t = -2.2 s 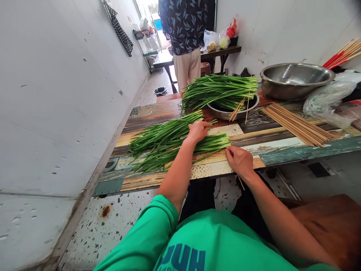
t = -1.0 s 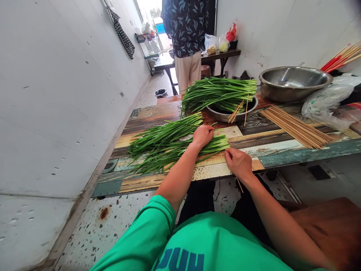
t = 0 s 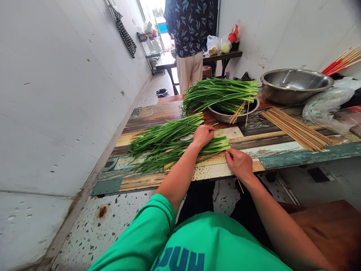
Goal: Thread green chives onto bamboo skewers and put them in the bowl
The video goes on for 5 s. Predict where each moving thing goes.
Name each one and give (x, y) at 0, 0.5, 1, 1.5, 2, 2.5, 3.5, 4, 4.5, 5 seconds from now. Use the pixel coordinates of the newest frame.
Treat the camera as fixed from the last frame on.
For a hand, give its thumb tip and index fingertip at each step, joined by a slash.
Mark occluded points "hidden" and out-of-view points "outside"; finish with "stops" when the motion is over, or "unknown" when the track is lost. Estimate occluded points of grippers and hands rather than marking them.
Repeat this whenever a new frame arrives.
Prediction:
left hand: (212, 132)/(215, 130) (213, 132)/(216, 130) (214, 136)/(217, 135) (208, 131)/(208, 128) (212, 133)/(214, 131) stops

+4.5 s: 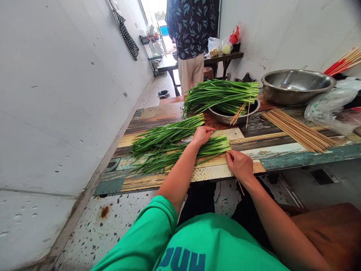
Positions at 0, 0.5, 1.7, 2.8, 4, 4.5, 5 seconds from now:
skewer of green chives: (200, 150) (200, 149) (199, 146) (184, 101) (222, 94) (223, 90) (223, 90)
left hand: (212, 132)/(216, 130) (212, 133)/(216, 131) (196, 122)/(198, 118) (194, 138)/(165, 112) unknown
right hand: (228, 154)/(226, 156) (228, 154)/(226, 157) (229, 155)/(227, 153) (209, 93)/(208, 96) (254, 96)/(251, 99) (285, 119)/(292, 125) (285, 124)/(291, 129)

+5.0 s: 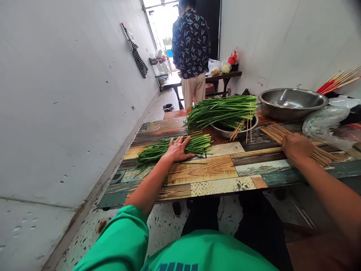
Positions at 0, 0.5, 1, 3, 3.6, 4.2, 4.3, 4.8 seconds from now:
bamboo skewer: hidden (276, 176) (232, 179) (228, 172) stops
left hand: (195, 156)/(191, 137) (186, 158)/(188, 146) (206, 153)/(206, 153) (110, 157)/(113, 156) (166, 136)/(165, 131) (180, 162)/(182, 145) (179, 159)/(181, 146) (177, 158)/(186, 144)
right hand: (283, 139)/(289, 145) (268, 165)/(264, 162) (224, 168)/(222, 165) (225, 169)/(225, 162) (223, 169)/(223, 165) stops

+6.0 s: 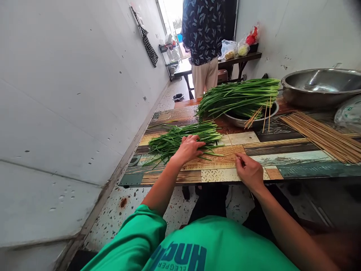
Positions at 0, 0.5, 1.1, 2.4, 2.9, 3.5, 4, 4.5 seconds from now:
left hand: (203, 153)/(206, 146) (208, 144)/(209, 142) (212, 139)/(213, 139) (218, 140)/(219, 140) (218, 140)/(219, 140) (219, 141)/(221, 140) (221, 141)/(223, 140) (226, 145)/(225, 147)

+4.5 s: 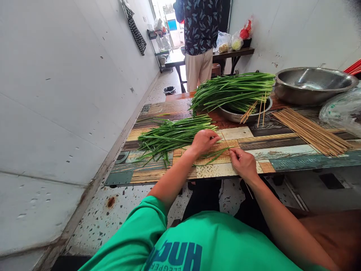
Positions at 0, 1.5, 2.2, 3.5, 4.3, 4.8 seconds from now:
left hand: (221, 140)/(220, 142) (211, 135)/(214, 134) (220, 147)/(224, 147) (214, 136)/(215, 135) (215, 139)/(218, 139) (211, 134)/(212, 135)

